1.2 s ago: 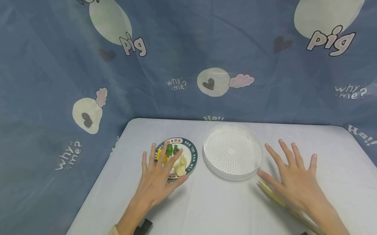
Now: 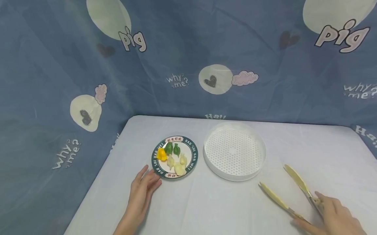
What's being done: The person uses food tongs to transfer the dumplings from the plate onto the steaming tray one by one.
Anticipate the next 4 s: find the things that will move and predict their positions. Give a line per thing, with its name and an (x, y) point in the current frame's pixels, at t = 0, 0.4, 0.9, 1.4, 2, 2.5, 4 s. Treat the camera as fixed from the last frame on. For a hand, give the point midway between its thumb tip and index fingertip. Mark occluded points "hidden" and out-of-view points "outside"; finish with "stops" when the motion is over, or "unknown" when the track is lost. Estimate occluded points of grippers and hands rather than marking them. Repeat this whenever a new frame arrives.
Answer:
yellow-tipped metal food tongs: (302, 202) (301, 202) (300, 199) (297, 192) (255, 185) (228, 186) (199, 168)
right hand: (299, 207) (298, 209) (297, 206) (292, 194) (252, 191) (224, 191) (198, 173)

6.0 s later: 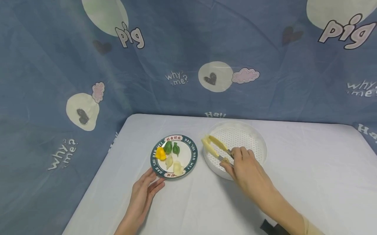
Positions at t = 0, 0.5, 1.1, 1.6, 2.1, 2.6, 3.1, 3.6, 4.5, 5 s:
yellow-tipped metal food tongs: (223, 154) (225, 158) (226, 158) (227, 156) (215, 160) (203, 170) (195, 176) (194, 175) (193, 174) (195, 171)
cream dumpling: (207, 140) (209, 147) stops
right hand: (221, 159) (224, 162) (224, 162) (224, 160) (214, 164) (202, 174) (194, 178) stops

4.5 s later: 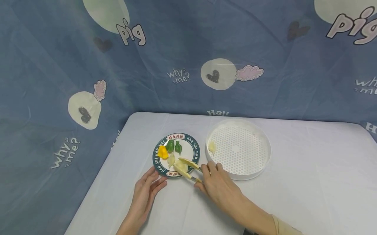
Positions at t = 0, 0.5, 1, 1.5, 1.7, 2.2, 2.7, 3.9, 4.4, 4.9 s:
yellow-tipped metal food tongs: (195, 173) (197, 170) (205, 163) (223, 149) (229, 145) (232, 145) (230, 148) (220, 149) (205, 154) (196, 156)
cream dumpling: (181, 166) (184, 163) (191, 156) (210, 138) (216, 135) (220, 138) (219, 141) stops
right hand: (194, 177) (196, 175) (203, 168) (221, 153) (226, 150) (230, 149) (228, 152) (218, 152) (204, 157) (194, 160)

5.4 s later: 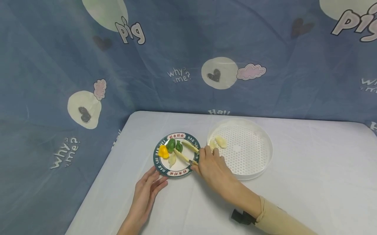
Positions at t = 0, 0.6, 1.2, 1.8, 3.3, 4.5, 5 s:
yellow-tipped metal food tongs: (194, 157) (194, 157) (196, 157) (207, 150) (240, 143) (237, 142) (209, 155)
green dumpling: (179, 147) (180, 146) (181, 145) (191, 137) (227, 130) stops
right hand: (192, 162) (192, 162) (194, 162) (205, 155) (238, 149) (235, 148) (206, 160)

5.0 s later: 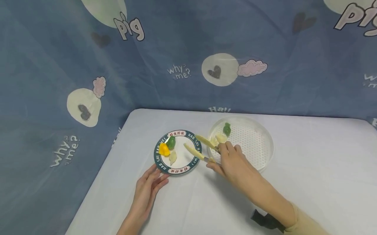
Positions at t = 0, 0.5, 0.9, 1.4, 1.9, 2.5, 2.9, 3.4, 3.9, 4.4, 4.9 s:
yellow-tipped metal food tongs: (210, 153) (194, 163) (190, 164) (190, 164) (190, 164) (194, 164) (202, 162) (222, 154) (240, 156) (242, 161) (242, 161)
cream dumpling: (173, 157) (173, 157) (173, 157) (173, 157) (173, 157) (176, 156) (183, 152) (204, 142) (221, 142) (225, 150) (224, 149)
right hand: (207, 157) (192, 164) (188, 165) (189, 166) (189, 166) (193, 166) (200, 164) (220, 158) (238, 159) (242, 164) (241, 163)

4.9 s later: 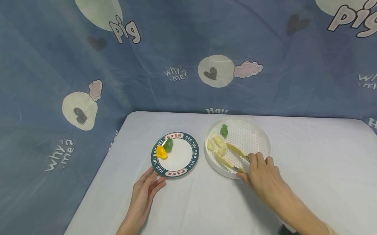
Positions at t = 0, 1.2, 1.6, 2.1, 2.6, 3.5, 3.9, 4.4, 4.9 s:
yellow-tipped metal food tongs: (239, 162) (221, 155) (208, 156) (192, 153) (188, 148) (186, 147) (186, 147) (191, 150) (205, 149)
cream dumpling: (221, 151) (229, 155) (229, 155) (229, 155) (229, 155) (229, 155) (229, 155) (229, 155) hidden
green dumpling: (168, 146) (168, 146) (168, 146) (168, 146) (168, 146) (170, 143) (170, 144) (174, 145) (187, 140)
right hand: (238, 164) (220, 157) (206, 157) (190, 154) (186, 151) (183, 148) (184, 150) (189, 154) (204, 152)

